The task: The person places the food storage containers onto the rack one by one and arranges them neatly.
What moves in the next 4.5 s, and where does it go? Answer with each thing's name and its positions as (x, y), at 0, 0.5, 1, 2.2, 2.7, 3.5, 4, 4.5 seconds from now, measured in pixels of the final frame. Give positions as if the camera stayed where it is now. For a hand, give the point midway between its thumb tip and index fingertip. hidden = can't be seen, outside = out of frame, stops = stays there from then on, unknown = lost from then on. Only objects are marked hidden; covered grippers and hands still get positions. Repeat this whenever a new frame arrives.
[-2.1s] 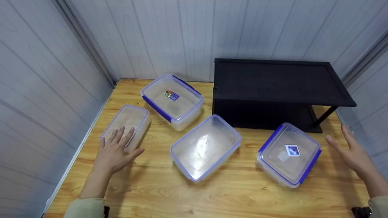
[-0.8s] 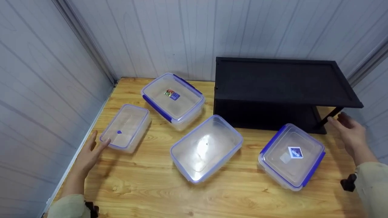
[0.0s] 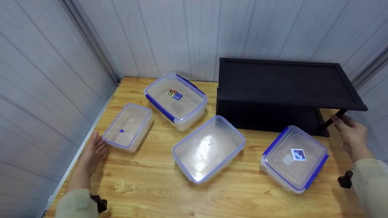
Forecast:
small clear container with blue valve: (129, 127) (129, 127) (132, 129) (136, 129) (137, 130) (137, 132) (134, 130) (138, 113)
left hand: (97, 134) (97, 133) (103, 136) (119, 139) (120, 142) (121, 144) (117, 142) (120, 126)

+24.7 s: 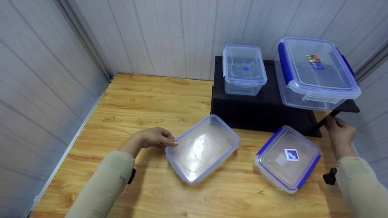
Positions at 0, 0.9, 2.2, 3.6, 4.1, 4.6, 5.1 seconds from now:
shallow clear rectangular container: (202, 149) (203, 151) (214, 159) (237, 128) (241, 120) (243, 116) (241, 114)
left hand: (173, 143) (173, 149) (182, 162) (214, 136) (221, 127) (223, 120) (222, 118)

